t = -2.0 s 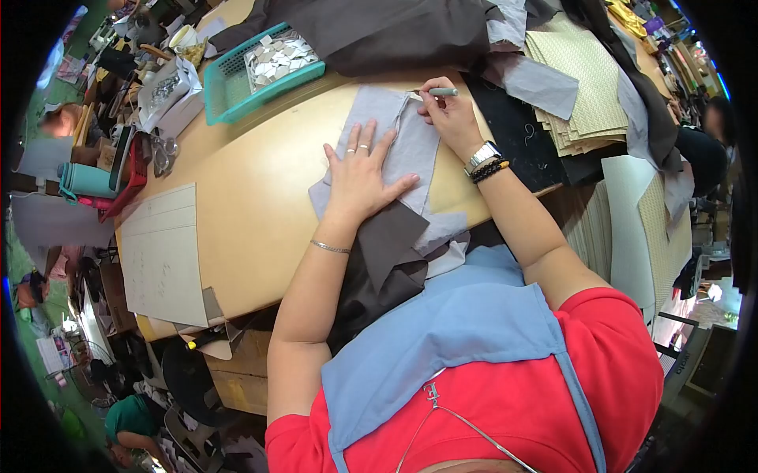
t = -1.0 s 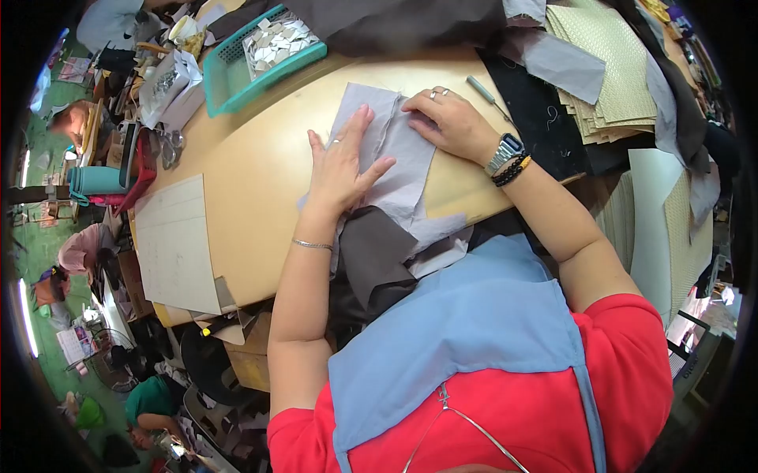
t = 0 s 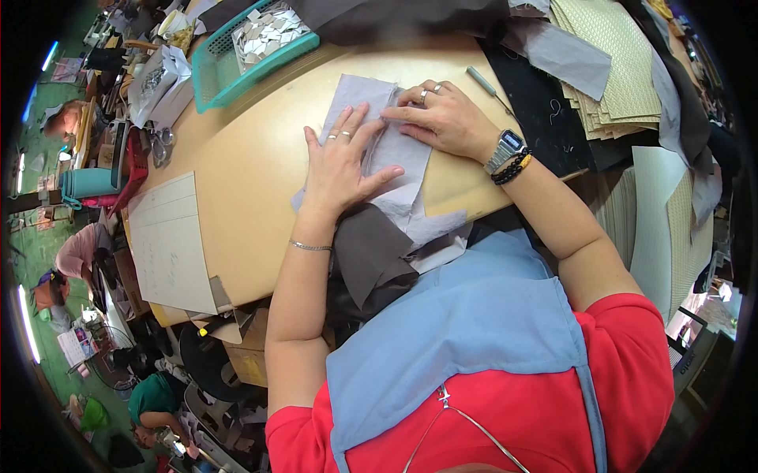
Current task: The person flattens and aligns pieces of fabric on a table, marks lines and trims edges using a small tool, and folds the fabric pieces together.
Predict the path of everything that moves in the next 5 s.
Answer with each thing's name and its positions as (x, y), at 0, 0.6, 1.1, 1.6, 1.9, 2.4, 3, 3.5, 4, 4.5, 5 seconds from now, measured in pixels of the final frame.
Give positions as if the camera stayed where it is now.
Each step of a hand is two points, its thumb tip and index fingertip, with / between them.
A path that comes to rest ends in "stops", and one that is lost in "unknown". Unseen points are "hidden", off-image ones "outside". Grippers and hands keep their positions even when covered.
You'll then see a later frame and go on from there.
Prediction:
dark brown and lavender fabric piece: (377, 207) (377, 209) (381, 210) (379, 209) (380, 211) (382, 217) (382, 221) (386, 226) (392, 228) (388, 229) (384, 232)
left hand: (401, 173)/(377, 122) (407, 176)/(381, 115) (417, 162)/(378, 102) (417, 161)/(377, 102) (417, 161)/(382, 103) (412, 177)/(377, 120) (403, 193)/(369, 147) (401, 196)/(372, 157) (394, 204)/(366, 172) (386, 222)/(358, 195) (374, 237)/(355, 214)
right hand: (404, 130)/(388, 116) (403, 121)/(399, 97) (399, 127)/(390, 89) (392, 110)/(391, 77) (393, 121)/(385, 94) (394, 122)/(389, 101) (393, 132)/(385, 111) (400, 141)/(380, 129) (410, 144)/(376, 138) (407, 162)/(373, 153) (405, 185)/(368, 178)

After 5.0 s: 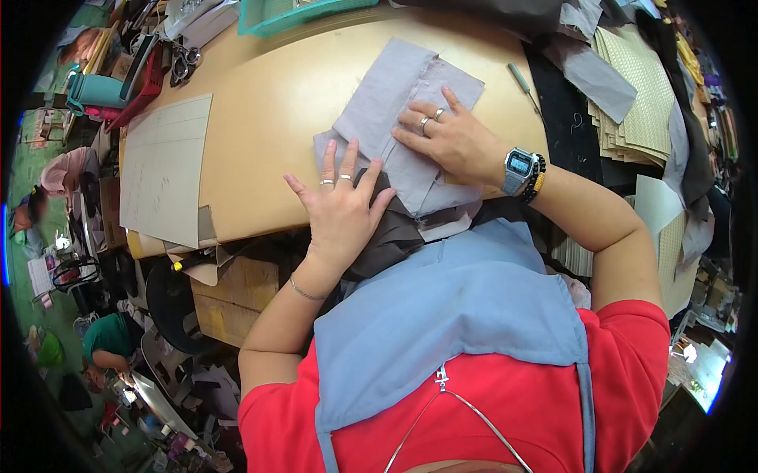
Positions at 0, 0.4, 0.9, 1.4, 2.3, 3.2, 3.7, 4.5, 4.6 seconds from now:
dark brown and lavender fabric piece: (400, 189) (403, 185) (396, 178) (388, 187) hidden (372, 187) (385, 173) (387, 167) (384, 167)
left hand: (390, 192)/(376, 165) (388, 192)/(375, 162) (391, 194)/(378, 163) (393, 191)/(377, 160) (173, 275)/(163, 271) (152, 264)/(146, 257) (444, 200)/(414, 141) (191, 184)/(165, 194) (192, 187)/(168, 198)
right hand: (430, 150)/(397, 133) (420, 162)/(387, 148) (450, 118)/(419, 98) (421, 144)/(404, 102) unknown

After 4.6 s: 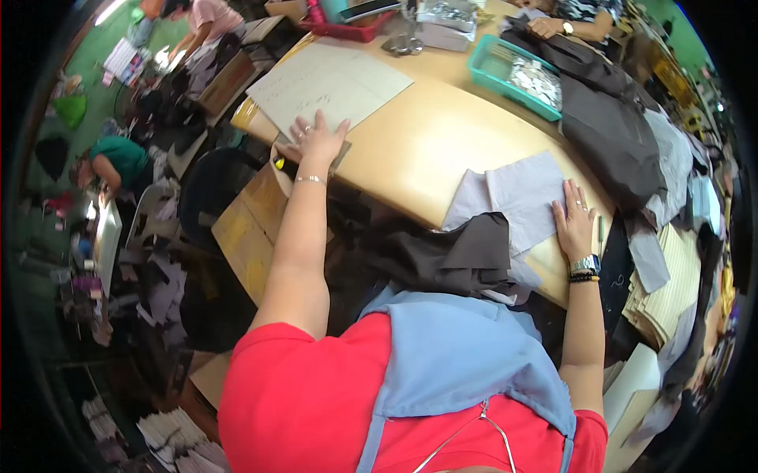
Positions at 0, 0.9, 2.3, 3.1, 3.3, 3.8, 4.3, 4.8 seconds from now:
dark brown and lavender fabric piece: (491, 225) (505, 231) (545, 239) (684, 363) (696, 346) (688, 352) stops
bundle of brown and lavender fabric: (616, 148) (616, 148) (616, 148) (616, 148) (616, 148) (616, 148) (632, 148) (616, 162)
left hand: (347, 122)/(316, 112) (500, 271)/(525, 232) (525, 199)/(528, 193) (521, 231)/(527, 225) (521, 233)/(527, 228) (524, 235)/(527, 228) (522, 235)/(528, 222) (528, 168)/(535, 166)
right hand: (555, 205)/(566, 183) (577, 201)/(582, 191) (568, 234)/(567, 205) (648, 370)/(665, 364) (660, 363)/(692, 351) (616, 207)/(635, 185) (669, 199)/(695, 190) (601, 165)/(618, 135)

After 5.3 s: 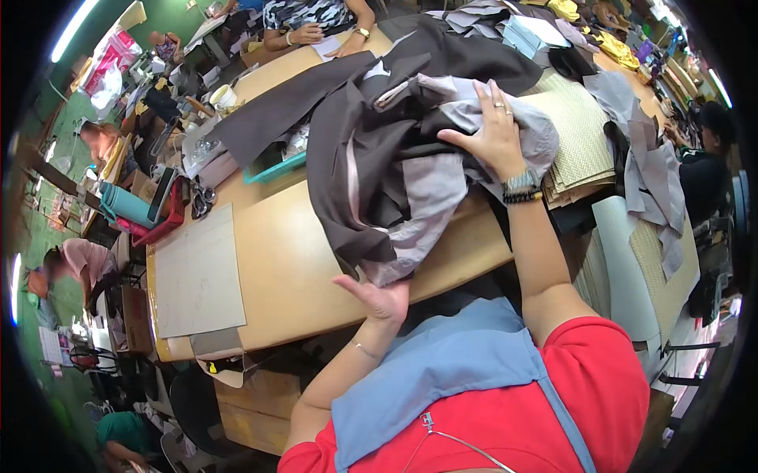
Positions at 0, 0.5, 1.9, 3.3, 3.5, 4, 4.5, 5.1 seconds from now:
grey-handled pointed tool: hidden hidden (338, 308) (460, 110) (463, 120) (471, 153) (481, 206) (484, 202)
bundle of brown and lavender fabric: (403, 171) (383, 170) (164, 281) (192, 253) stops
dark brown and lavender fabric piece: (486, 59) (486, 59) (486, 59) (486, 59) (461, 61) (494, 86) (385, 221) (352, 250)
left hand: (328, 277)/(366, 232) (306, 237)/(328, 208) (212, 285)/(189, 282) (279, 269)/(224, 270) (338, 261)/(297, 232) (352, 252)/(333, 228) (280, 259)/(277, 235) (344, 270)/(328, 251)
right hand: (444, 133)/(480, 81) (425, 136)/(441, 92) (352, 316)/(330, 295) (456, 113)/(459, 105) (462, 118)/(471, 113) (428, 173)/(420, 173) (469, 216)/(462, 200) (464, 195)/(469, 194)

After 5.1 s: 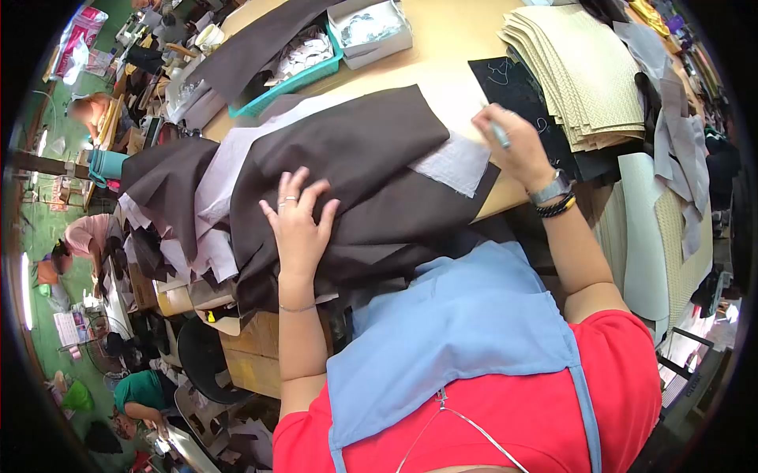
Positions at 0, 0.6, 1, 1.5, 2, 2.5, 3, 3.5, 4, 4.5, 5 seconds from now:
grey-handled pointed tool: (499, 134) (488, 151) (515, 170) (487, 160) (410, 84) (247, 179) (414, 104) (438, 151) (430, 258) (447, 172) (413, 247)
dark brown and lavender fabric piece: (338, 183) (362, 211) (385, 212) (374, 219) (333, 232) (290, 249) (324, 238) (405, 218) (384, 211) (399, 210) (385, 223)
left hand: (337, 205)/(319, 185) (323, 237)/(311, 224) (430, 194)/(426, 168) (347, 143)/(338, 122) (239, 146)/(239, 115) (170, 267)/(160, 259) (252, 151)/(248, 132) (374, 148)/(379, 132) (408, 173)/(379, 134) (387, 166)/(378, 135) (401, 169)/(379, 133)
right hand: (476, 123)/(482, 122) (455, 145)/(469, 144) (469, 177)/(489, 169) (434, 164)/(467, 151) (343, 142)/(377, 79) (184, 227)/(217, 173) (367, 111)/(401, 102) (411, 161)/(432, 144) (405, 281)/(408, 256) (425, 173)/(427, 155) (408, 242)/(399, 239)

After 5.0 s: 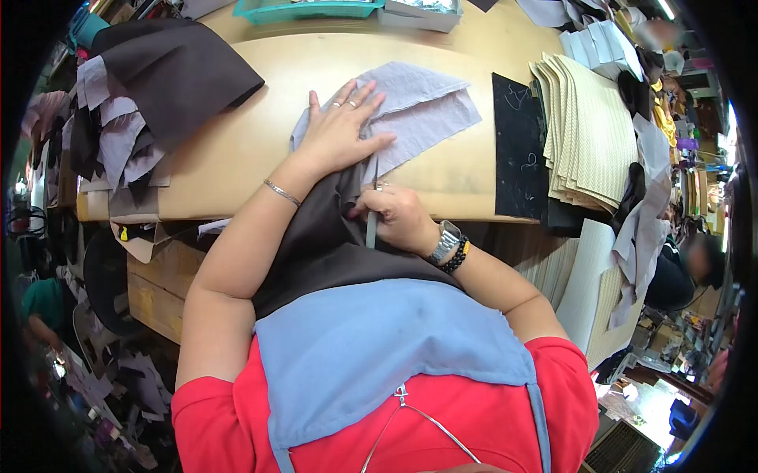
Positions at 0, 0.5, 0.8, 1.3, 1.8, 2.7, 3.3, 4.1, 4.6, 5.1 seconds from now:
grey-handled pointed tool: (372, 225) (484, 88) (465, 58) (512, 108) (434, 135) (415, 140) (426, 135) (426, 129) (445, 119) (462, 117)
left hand: (387, 140)/(380, 96) (388, 161)/(376, 102) (388, 163)/(376, 103) unknown
right hand: (366, 217)/(360, 211) (465, 77)/(475, 89) (429, 55)/(447, 56) (490, 86)/(468, 76) (394, 134)/(394, 124) (380, 144)/(381, 138) (388, 138)/(390, 132) (392, 134)/(394, 130) (409, 120)/(412, 118) (426, 112)/(429, 111)

